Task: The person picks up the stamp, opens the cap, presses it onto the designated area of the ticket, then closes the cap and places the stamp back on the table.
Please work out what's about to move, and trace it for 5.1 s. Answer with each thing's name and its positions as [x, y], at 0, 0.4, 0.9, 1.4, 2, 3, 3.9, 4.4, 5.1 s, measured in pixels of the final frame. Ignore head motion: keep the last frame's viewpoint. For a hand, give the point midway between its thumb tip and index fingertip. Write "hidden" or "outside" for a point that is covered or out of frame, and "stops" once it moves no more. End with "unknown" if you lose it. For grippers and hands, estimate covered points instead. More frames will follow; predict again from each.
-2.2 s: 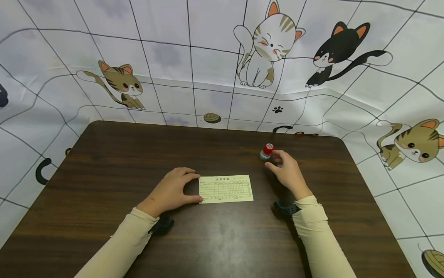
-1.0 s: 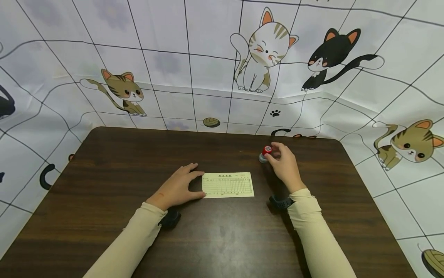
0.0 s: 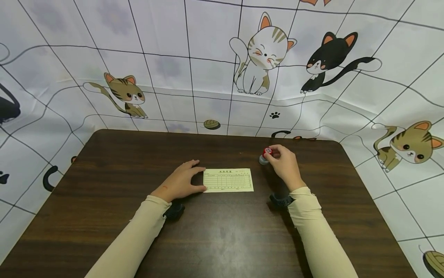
red and grey stamp: [266, 154] [267, 155] [264, 155] [262, 155] [257, 157] [238, 160] [225, 167] stops
round grey stamp cap: [263, 161] [264, 161] [259, 160] [256, 161] [251, 161] [228, 161] [214, 168] stops
left hand: [204, 178] [204, 176] [204, 169] [202, 163] [204, 161] [213, 162] [217, 167] stops
right hand: [264, 151] [265, 152] [262, 153] [259, 154] [254, 156] [239, 161] [227, 168] stops

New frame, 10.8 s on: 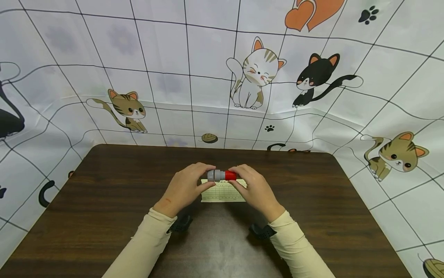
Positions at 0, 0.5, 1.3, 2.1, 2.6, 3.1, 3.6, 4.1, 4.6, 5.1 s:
red and grey stamp: [227, 175] [235, 169] [246, 166] [251, 166] stops
round grey stamp cap: [211, 175] [199, 170] [183, 167] [175, 173] stops
left hand: [212, 175] [199, 171] [181, 167] [173, 172] [174, 173] [187, 170] [202, 188] [204, 191] stops
right hand: [227, 177] [236, 171] [246, 167] [251, 168] stops

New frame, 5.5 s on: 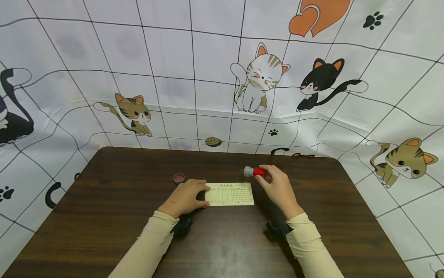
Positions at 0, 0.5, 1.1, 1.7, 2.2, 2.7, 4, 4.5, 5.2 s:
red and grey stamp: [254, 172] [248, 173] [242, 184] [241, 190] stops
right hand: [255, 172] [249, 173] [239, 181] [237, 187] [236, 189] [236, 187] [238, 190] stops

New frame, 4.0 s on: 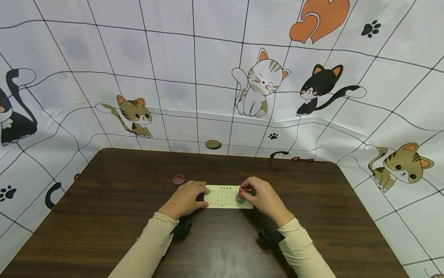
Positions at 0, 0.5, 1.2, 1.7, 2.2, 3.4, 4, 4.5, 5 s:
red and grey stamp: [242, 194] [241, 195] [241, 195] [241, 195] [241, 195] [241, 195] [251, 179] [253, 176] [254, 177]
right hand: [238, 192] [237, 194] [237, 195] [237, 195] [238, 195] [238, 195] [252, 175] [255, 174] [257, 176]

